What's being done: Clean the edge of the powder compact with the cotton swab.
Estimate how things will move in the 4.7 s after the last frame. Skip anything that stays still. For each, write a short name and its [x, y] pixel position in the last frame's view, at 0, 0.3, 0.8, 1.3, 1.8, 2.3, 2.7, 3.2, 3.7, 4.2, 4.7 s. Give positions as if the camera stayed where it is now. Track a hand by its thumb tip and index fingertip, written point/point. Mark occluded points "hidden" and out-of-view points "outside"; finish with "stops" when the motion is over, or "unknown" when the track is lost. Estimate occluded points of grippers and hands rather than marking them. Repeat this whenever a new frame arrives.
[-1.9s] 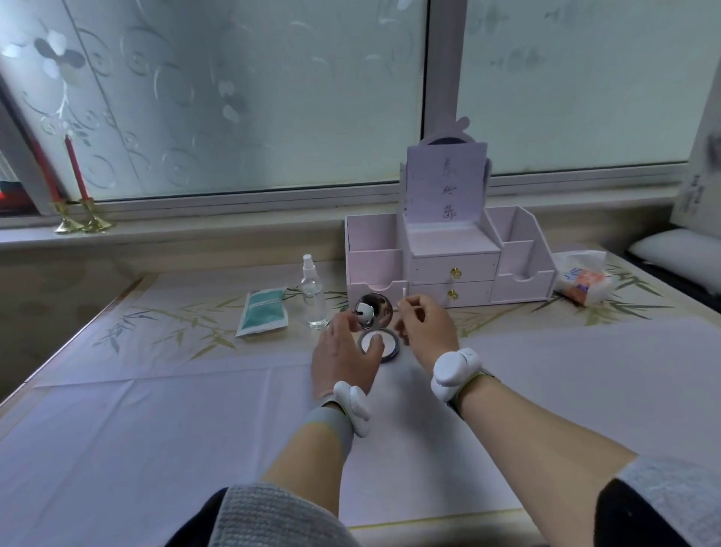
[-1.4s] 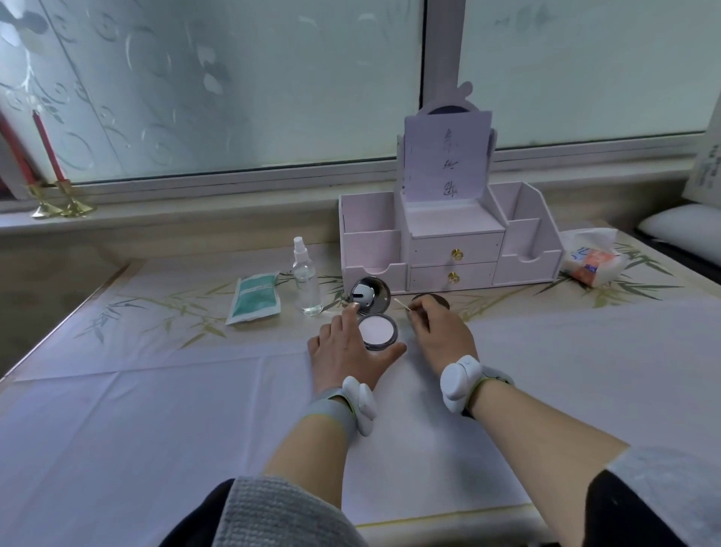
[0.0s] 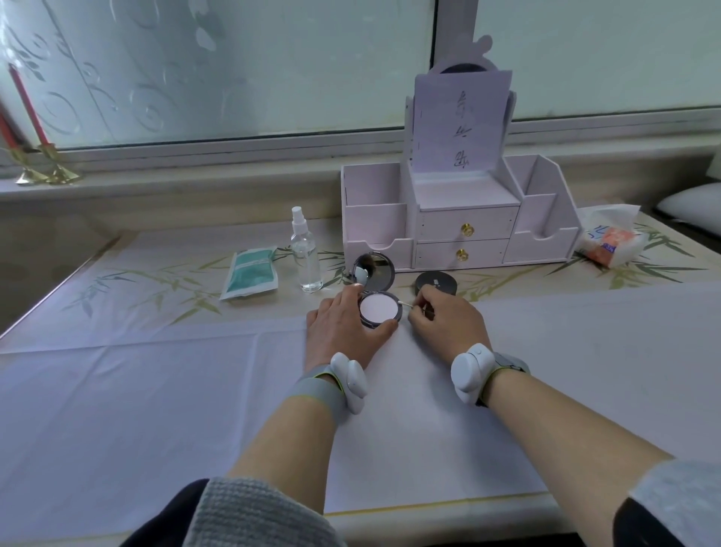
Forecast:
white cotton swab: [410, 303] [406, 316] [401, 320] [399, 287] [396, 295] [389, 290] [386, 296] [384, 297] [388, 296] [382, 300] [379, 304]
right hand: [418, 306]/[421, 310] [410, 318]/[418, 321] [408, 321]/[417, 324] [412, 288]/[406, 291] [405, 292]/[399, 293] [395, 292]/[392, 292] [393, 299]/[393, 299] [391, 300]/[392, 299] [395, 299]/[395, 299] [388, 303]/[388, 300] [385, 306]/[385, 304]

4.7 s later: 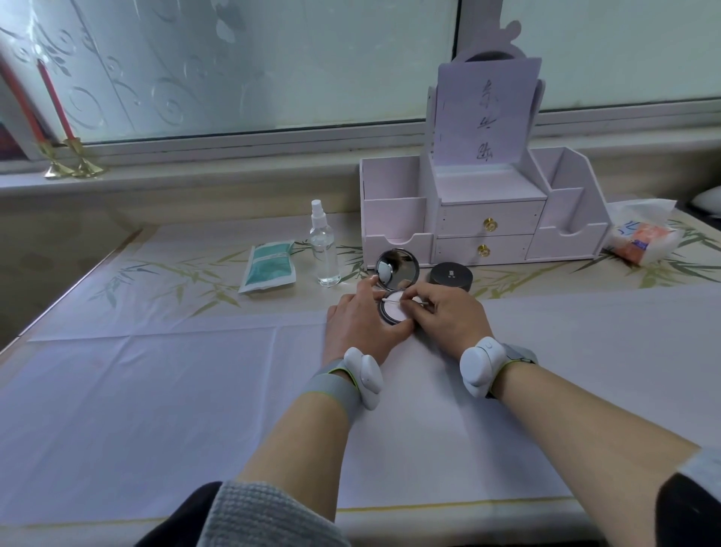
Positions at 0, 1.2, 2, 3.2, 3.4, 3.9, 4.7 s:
white cotton swab: [398, 300] [400, 310] [409, 311] [424, 299] [429, 309] [420, 329] [422, 330]
left hand: [411, 315]/[379, 276] [409, 317]/[378, 275] [410, 320]/[381, 277] [406, 314]/[386, 285] [377, 297]/[377, 292] [394, 316]/[388, 292] [394, 316]/[394, 292]
right hand: [404, 302]/[404, 300] [406, 307]/[406, 308] [413, 311]/[413, 311] [431, 300]/[432, 304] [438, 313]/[440, 316] [429, 330]/[432, 329] [430, 332]/[433, 331]

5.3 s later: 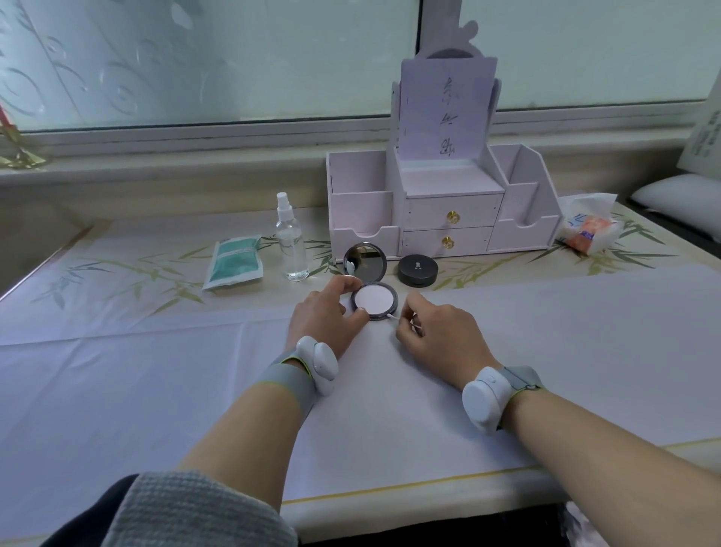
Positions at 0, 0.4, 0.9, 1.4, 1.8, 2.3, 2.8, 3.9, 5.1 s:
white cotton swab: [398, 318] [391, 321] [393, 319] [406, 306] [403, 312] [404, 309] [409, 292] [386, 289] [395, 292]
left hand: [363, 310]/[361, 286] [363, 308]/[362, 288] [363, 308]/[362, 287] [364, 307]/[363, 287] [365, 307]/[363, 286] [363, 307]/[361, 287] [367, 309]/[361, 285] [388, 314]/[365, 271] [388, 314]/[366, 276]
right hand: [404, 321]/[410, 320] [398, 321]/[403, 322] [401, 320]/[407, 319] [414, 306]/[417, 309] [411, 311]/[412, 314] [411, 310]/[412, 314] [417, 295]/[418, 299] [393, 290]/[393, 288] [402, 295]/[404, 294]

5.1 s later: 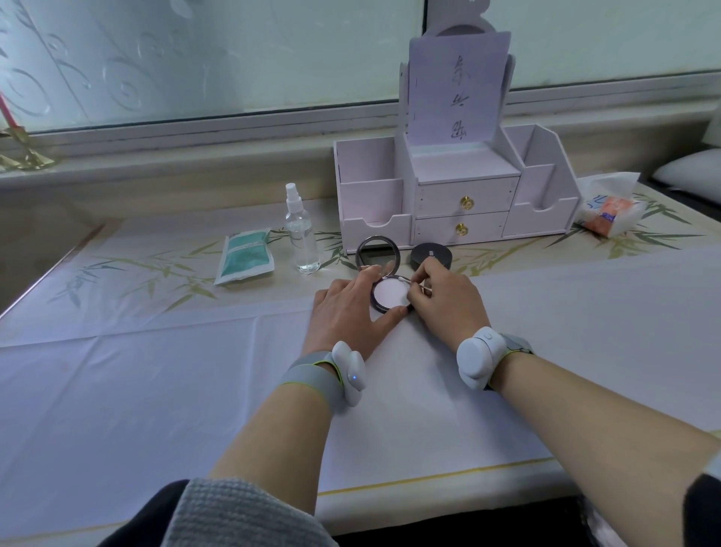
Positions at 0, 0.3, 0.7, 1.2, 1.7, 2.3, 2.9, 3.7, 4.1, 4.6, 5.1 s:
white cotton swab: [409, 282] [411, 285] [415, 287] [419, 291] [421, 296] [423, 302] [418, 309] [393, 280] stops
left hand: [403, 304]/[378, 267] [403, 303]/[377, 267] [403, 303]/[377, 268] [403, 304]/[378, 268] [403, 303]/[378, 268] [402, 303]/[377, 268] [402, 304]/[378, 270] [403, 307]/[367, 257] stops
right hand: [416, 285]/[418, 283] [418, 289]/[420, 286] [421, 290]/[423, 289] [423, 296]/[429, 295] [426, 300]/[431, 301] [426, 307]/[431, 308] [423, 315]/[428, 316] [398, 282]/[400, 285] [398, 280]/[399, 283] [395, 282]/[398, 286] [392, 285]/[395, 288]

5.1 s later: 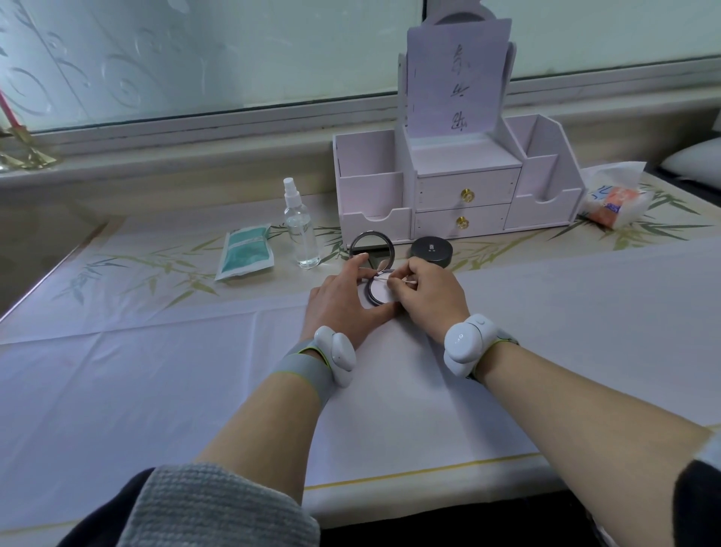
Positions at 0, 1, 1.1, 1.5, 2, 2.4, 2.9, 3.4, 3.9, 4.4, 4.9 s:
white cotton swab: [389, 279] [384, 288] [384, 289] [386, 292] [389, 296] [394, 298] [399, 300] [404, 300] [414, 298] [422, 283] [418, 297]
left hand: [402, 301]/[367, 254] [397, 302]/[367, 255] [397, 301]/[367, 256] [399, 302]/[368, 257] [393, 305]/[369, 257] [394, 307]/[372, 260] stops
right hand: [392, 279]/[394, 282] [387, 288]/[390, 289] [388, 288]/[389, 290] [389, 292]/[390, 293] [392, 294]/[394, 296] [399, 297]/[400, 298] [403, 298]/[404, 300] [409, 299]/[409, 300] [417, 300]/[418, 298] [428, 284]/[430, 286] [422, 297]/[424, 297]

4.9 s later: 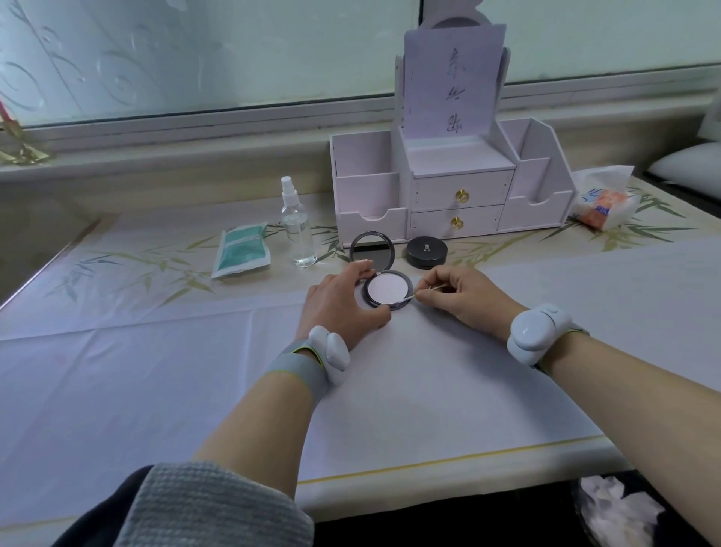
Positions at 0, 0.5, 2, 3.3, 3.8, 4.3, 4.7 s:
white cotton swab: [413, 295] [414, 295] [376, 251] [379, 246] [391, 248] [400, 256] [404, 260]
left hand: [385, 307]/[371, 262] [385, 307]/[373, 265] [408, 311]/[386, 276] [406, 310]/[388, 286] [406, 312]/[386, 284] [407, 313]/[382, 280] [407, 312]/[381, 280]
right hand: [417, 295]/[419, 295] [419, 295]/[420, 296] [381, 250]/[384, 250] [382, 236]/[387, 234] [397, 239]/[401, 237] [407, 246]/[408, 247] [415, 252]/[415, 254]

